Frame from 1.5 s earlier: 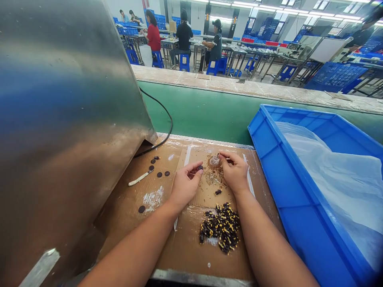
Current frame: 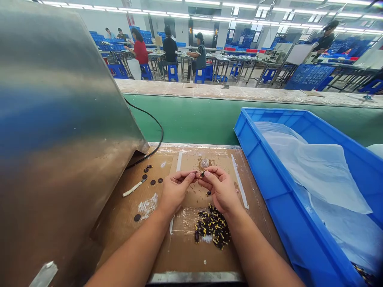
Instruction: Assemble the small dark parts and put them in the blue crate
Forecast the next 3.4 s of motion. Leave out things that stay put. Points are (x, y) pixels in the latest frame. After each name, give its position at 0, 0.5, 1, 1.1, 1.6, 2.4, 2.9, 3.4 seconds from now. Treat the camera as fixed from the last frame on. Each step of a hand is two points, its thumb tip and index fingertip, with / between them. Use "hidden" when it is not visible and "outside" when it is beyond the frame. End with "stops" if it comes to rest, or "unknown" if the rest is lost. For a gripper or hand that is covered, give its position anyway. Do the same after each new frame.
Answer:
dark round disc: (196, 174) (190, 173) (187, 173) (187, 173) (189, 174) (193, 175) (195, 174) (192, 175)
small black and yellow part: (202, 175) (198, 175) (193, 176) (193, 177) (192, 176) (195, 176) (198, 175) (195, 178)
left hand: (196, 175)/(196, 173) (188, 173)/(188, 173) (187, 172)/(186, 172) (187, 172)/(187, 172) (189, 174)/(187, 173) (191, 177)/(193, 175) (193, 182)/(196, 176) (190, 184)/(193, 179)
right hand: (205, 172)/(207, 172) (201, 178)/(201, 177) (197, 182)/(194, 174) (197, 182)/(193, 175) (197, 182)/(193, 175) (199, 182)/(194, 176) (202, 181)/(199, 177) (200, 185)/(196, 183)

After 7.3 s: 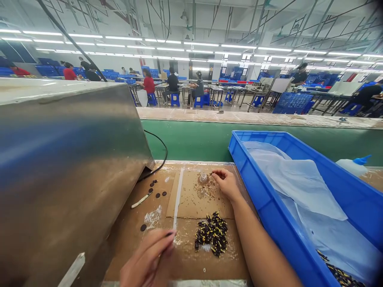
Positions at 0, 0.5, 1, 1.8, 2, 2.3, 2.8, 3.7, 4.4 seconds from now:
dark round disc: (169, 234) (198, 184) (193, 184) (195, 186) (194, 186) (194, 186) (194, 186) (192, 183) (188, 182)
small black and yellow part: (211, 174) (212, 178) (214, 177) (206, 169) (205, 170) (205, 172) (204, 172) (196, 184) (192, 184)
left hand: (170, 244)/(173, 238) (201, 184)/(198, 183) (193, 184)/(192, 183) (196, 186)/(197, 186) (195, 186)/(196, 186) (194, 185)/(194, 185) (194, 185)/(194, 185) (194, 184)/(193, 183) (187, 182)/(186, 182)
right hand: (213, 174)/(212, 172) (216, 180)/(211, 178) (214, 180)/(212, 177) (208, 170)/(206, 166) (207, 171)/(205, 169) (207, 172)/(204, 169) (207, 172)/(203, 170) (198, 182)/(200, 182) (195, 187)/(193, 183)

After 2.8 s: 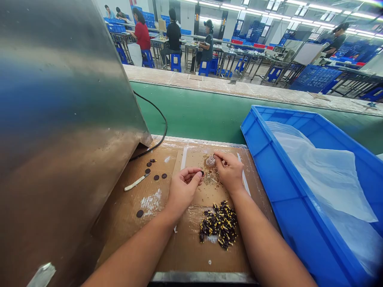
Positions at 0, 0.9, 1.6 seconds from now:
small black and yellow part: (214, 156) (207, 172) (203, 173)
left hand: (203, 173)/(201, 171) (204, 172)/(201, 169) (196, 172)/(193, 170)
right hand: (218, 157)/(214, 154) (210, 171)/(211, 170) (206, 179)/(204, 173)

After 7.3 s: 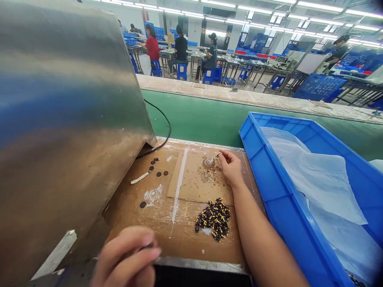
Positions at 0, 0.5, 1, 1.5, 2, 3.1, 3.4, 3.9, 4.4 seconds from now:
dark round disc: (150, 246) hidden hidden hidden hidden (199, 166) (196, 166) (198, 167) (201, 169)
small black and yellow part: (219, 154) (214, 154) (211, 155) (212, 156) (213, 156) (208, 171) (204, 169) stops
left hand: (149, 252)/(158, 250) (197, 171)/(203, 170) (197, 171)/(203, 170) (197, 172)/(203, 170) (197, 170)/(201, 167) (199, 168)/(197, 166) (196, 167)/(195, 166) (197, 167)/(197, 167) (200, 171)/(200, 168)
right hand: (219, 155)/(219, 151) (216, 156)/(214, 153) (214, 157)/(210, 153) (214, 157)/(210, 153) (216, 156)/(212, 153) (211, 170)/(212, 173) (206, 174)/(204, 168) stops

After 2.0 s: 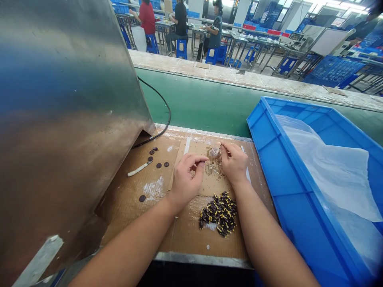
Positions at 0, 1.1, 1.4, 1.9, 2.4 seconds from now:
small black and yellow part: (220, 147) (217, 165) (213, 163) stops
right hand: (224, 147)/(219, 143) (220, 164)/(220, 167) (215, 169)/(213, 162) stops

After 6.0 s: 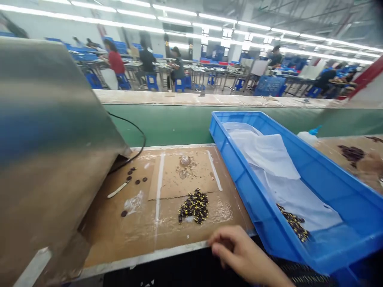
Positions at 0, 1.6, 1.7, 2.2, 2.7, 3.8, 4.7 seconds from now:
dark round disc: hidden (161, 159) (163, 160) (168, 163) (168, 161) (171, 162) (167, 161)
small black and yellow part: hidden (192, 149) (191, 149) (186, 153) (186, 154) (176, 162) (172, 161)
right hand: (216, 247)/(212, 246) (193, 151)/(195, 148) (191, 150)/(193, 147) (188, 152)/(188, 152) (187, 153)/(186, 153) (178, 160)/(180, 160) (175, 163)/(173, 159)

